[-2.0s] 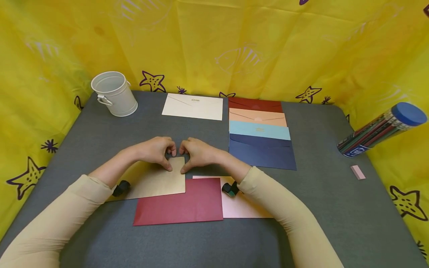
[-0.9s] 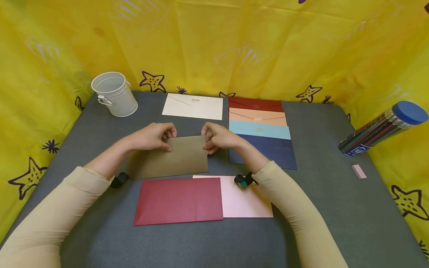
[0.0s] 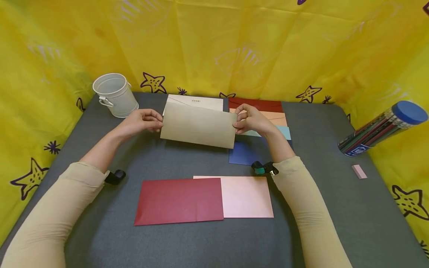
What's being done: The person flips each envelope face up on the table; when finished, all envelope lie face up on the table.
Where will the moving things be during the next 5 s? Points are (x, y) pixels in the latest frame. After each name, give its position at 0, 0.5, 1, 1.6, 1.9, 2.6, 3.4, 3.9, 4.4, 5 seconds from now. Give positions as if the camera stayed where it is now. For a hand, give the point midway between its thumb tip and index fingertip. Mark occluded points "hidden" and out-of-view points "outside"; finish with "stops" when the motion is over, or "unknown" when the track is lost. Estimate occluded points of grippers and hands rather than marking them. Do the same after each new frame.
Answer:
gold envelope: (198, 125) (196, 117) (194, 111) (193, 116) stops
left hand: (158, 123) (159, 117) (156, 110) (155, 110) (156, 113) (157, 119) (158, 120) (180, 123) (218, 158) (228, 183)
right hand: (232, 119) (230, 113) (228, 111) (224, 117) (221, 121) (219, 125) (217, 125) (221, 131) (231, 153) (250, 182)

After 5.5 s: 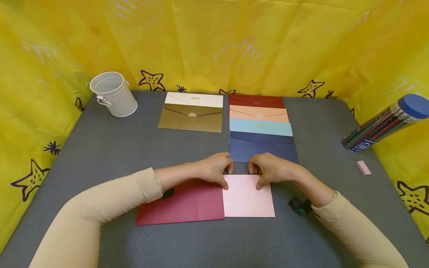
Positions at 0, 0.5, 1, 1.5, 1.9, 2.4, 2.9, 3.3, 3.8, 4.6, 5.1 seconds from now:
light pink envelope: (235, 196) (236, 189) (242, 170) (244, 149) (240, 139) (235, 128) (226, 121) (216, 120) (198, 120) (186, 132) (187, 132)
left hand: (226, 184) (224, 174) (217, 156) (207, 141) (202, 131) (195, 122) (186, 118) (178, 118) (160, 117) (152, 130) (153, 130)
right hand: (254, 183) (255, 175) (264, 156) (270, 140) (271, 131) (273, 124) (263, 124) (251, 127) (232, 125) (213, 144) (214, 145)

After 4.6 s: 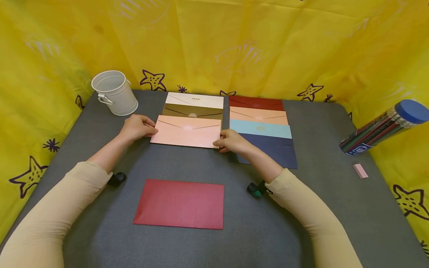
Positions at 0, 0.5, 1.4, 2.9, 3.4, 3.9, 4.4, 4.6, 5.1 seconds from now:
crimson red envelope: (180, 203) (180, 203) (181, 204) (205, 172) (222, 159) (224, 136) (219, 124) (218, 125) (205, 138)
left hand: (153, 129) (153, 130) (199, 187) (189, 159) (186, 146) (186, 132) (181, 118) (180, 117) (172, 123)
right hand: (214, 145) (214, 145) (213, 189) (236, 162) (254, 148) (259, 131) (263, 118) (253, 125) (241, 133)

